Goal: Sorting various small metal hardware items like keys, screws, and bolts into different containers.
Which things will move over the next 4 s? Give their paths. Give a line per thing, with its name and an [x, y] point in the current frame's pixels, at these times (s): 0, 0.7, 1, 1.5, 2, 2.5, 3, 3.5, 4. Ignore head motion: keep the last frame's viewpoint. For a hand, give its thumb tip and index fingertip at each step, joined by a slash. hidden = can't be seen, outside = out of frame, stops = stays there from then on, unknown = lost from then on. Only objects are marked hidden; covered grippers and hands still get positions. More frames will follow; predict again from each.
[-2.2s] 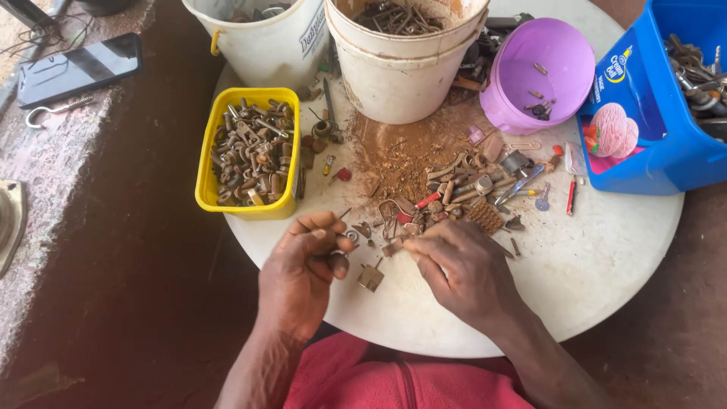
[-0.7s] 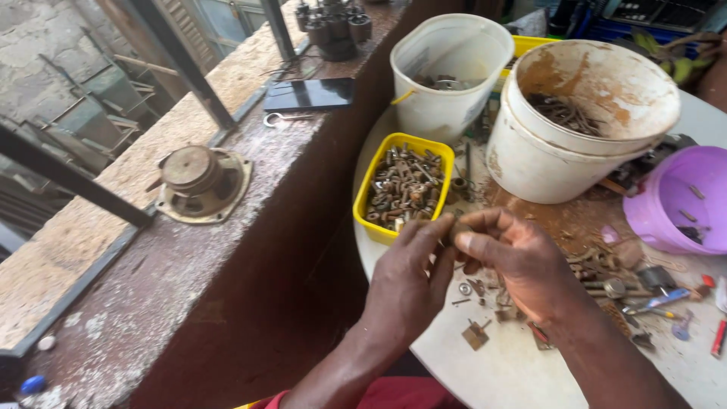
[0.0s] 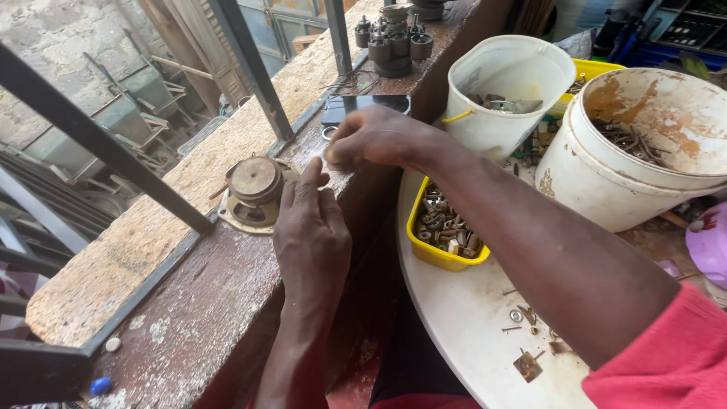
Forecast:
purple plastic bowl: [711, 244] [711, 244] [711, 244] [711, 244] [711, 244] [711, 244] outside outside outside
small rusty ridged metal piece: [333, 155] [310, 143] [298, 148] [335, 143] hidden hidden hidden hidden hidden
left hand: [324, 190]/[320, 157] [314, 204]/[285, 162] [312, 202]/[271, 157] [393, 227]/[393, 203] [549, 275]/[538, 257] [668, 255]/[651, 224] outside outside outside
right hand: [329, 163]/[328, 149] [306, 145]/[300, 144] [290, 152]/[285, 118] [460, 219]/[422, 206] outside outside outside outside outside

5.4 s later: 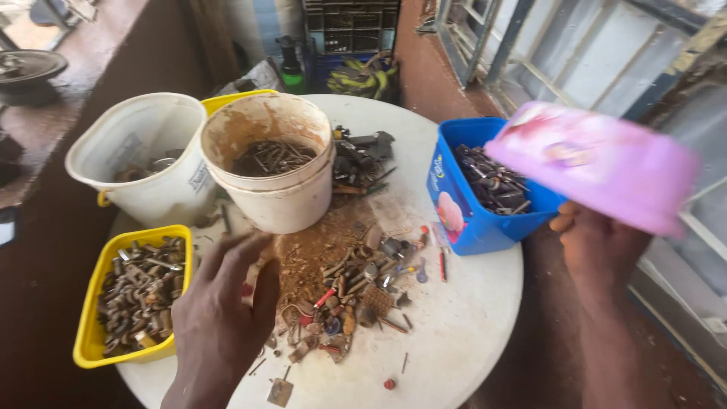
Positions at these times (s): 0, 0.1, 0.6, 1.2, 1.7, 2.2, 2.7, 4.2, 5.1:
purple plastic bowl: [593, 165] [604, 173] [437, 306] [441, 307] [419, 213] [347, 105] outside [474, 59] [453, 76]
stained white bucket of nails: [270, 161] [270, 161] [273, 159] [289, 169] [287, 180] [296, 181] [387, 65] [431, 120] [418, 125]
left hand: [275, 259]/[270, 235] [271, 242]/[258, 212] [283, 203]/[266, 177] [295, 219]/[278, 198] [246, 167]/[216, 163] [260, 191]/[229, 158] [344, 71]/[336, 43] [399, 84]/[389, 90] [393, 167]/[380, 169]
right hand: [582, 189]/[575, 207] [582, 201]/[562, 225] [463, 377]/[466, 369] [442, 365]/[444, 353] [405, 202]/[398, 191] [355, 123]/[363, 141] outside/[464, 1] [476, 82]/[484, 81] [468, 92]/[480, 105]

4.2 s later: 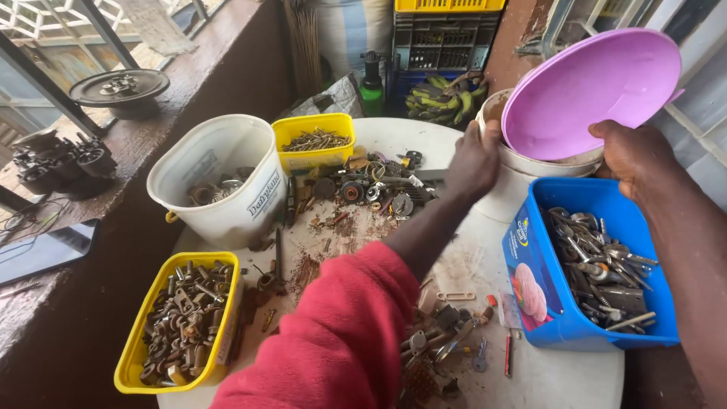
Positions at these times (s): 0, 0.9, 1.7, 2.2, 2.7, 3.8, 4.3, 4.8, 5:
purple plastic bowl: [591, 94] [559, 113] [557, 116] [554, 114] [557, 119] [559, 111] [564, 113] [559, 119] [559, 121]
stained white bucket of nails: [523, 165] [505, 170] stops
black marker pen: [291, 199] [291, 199] [291, 199] [291, 199] [291, 199] hidden [339, 213] [337, 225] [332, 222]
pile of mixed scrap hardware: [437, 335] [437, 335] [412, 299] [405, 293] [390, 309] stops
left hand: [489, 125]/[475, 126] [466, 214]/[450, 212] [414, 162]/[396, 151] [412, 209]/[397, 210] [351, 189]/[347, 177] [304, 211]/[306, 196] [317, 235]/[327, 208] [333, 243]/[333, 221] [320, 241]/[331, 220]
right hand: [591, 127]/[602, 124] [577, 137]/[592, 155] [575, 139]/[590, 157] [571, 140]/[585, 151] [580, 133]/[603, 129] [578, 128]/[608, 131] [576, 136]/[588, 147] [571, 136]/[595, 161] [570, 135]/[591, 160]

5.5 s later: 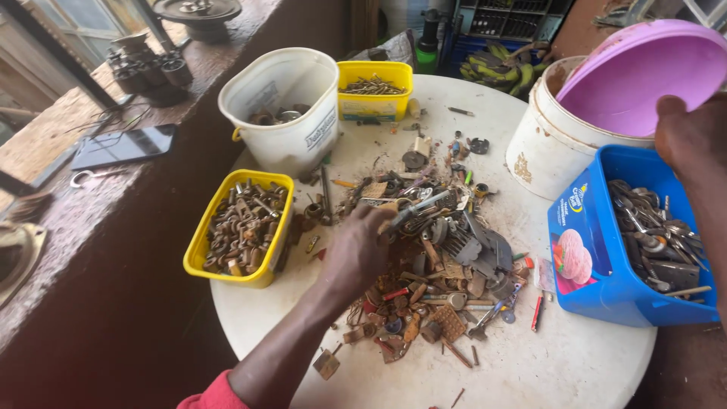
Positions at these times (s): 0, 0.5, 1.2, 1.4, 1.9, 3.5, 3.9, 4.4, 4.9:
purple plastic bowl: [642, 80] [549, 171] outside outside outside outside outside outside outside
black marker pen: [379, 208] [376, 256] stops
pile of mixed scrap hardware: [437, 261] [437, 261] [437, 261] [437, 261] [437, 261] [411, 255] [404, 253] [416, 260] [404, 269]
left hand: [380, 231]/[395, 216] [329, 338]/[345, 308] [245, 403]/[295, 348] [235, 407]/[288, 366] outside/[281, 385] outside outside outside outside

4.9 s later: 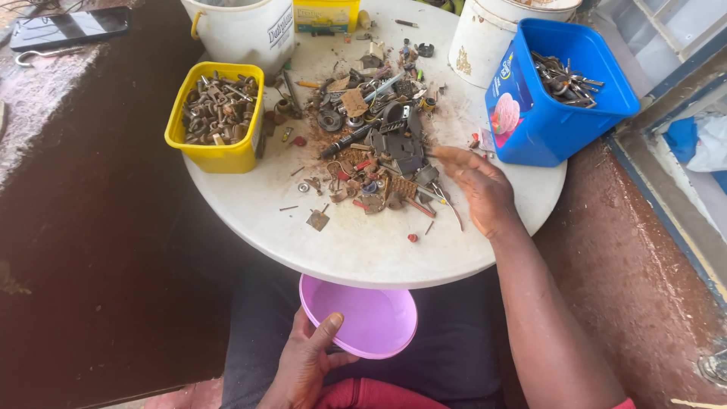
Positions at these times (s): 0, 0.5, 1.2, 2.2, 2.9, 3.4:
pile of mixed scrap hardware: [375, 142] [375, 139] [375, 139] [372, 141] [361, 157] [359, 168]
short red pencil: [483, 160] [483, 160] hidden [420, 160] [388, 204] [382, 226]
left hand: [338, 314]/[329, 295] [342, 306]/[327, 288] [344, 301]/[331, 282] [348, 302]/[338, 275] [347, 304]/[342, 282] [331, 301]/[331, 282]
right hand: [456, 171]/[441, 152] [478, 188]/[463, 166] [474, 162]/[467, 144] [425, 135]/[408, 128] [407, 188]/[377, 180] [405, 213]/[376, 202]

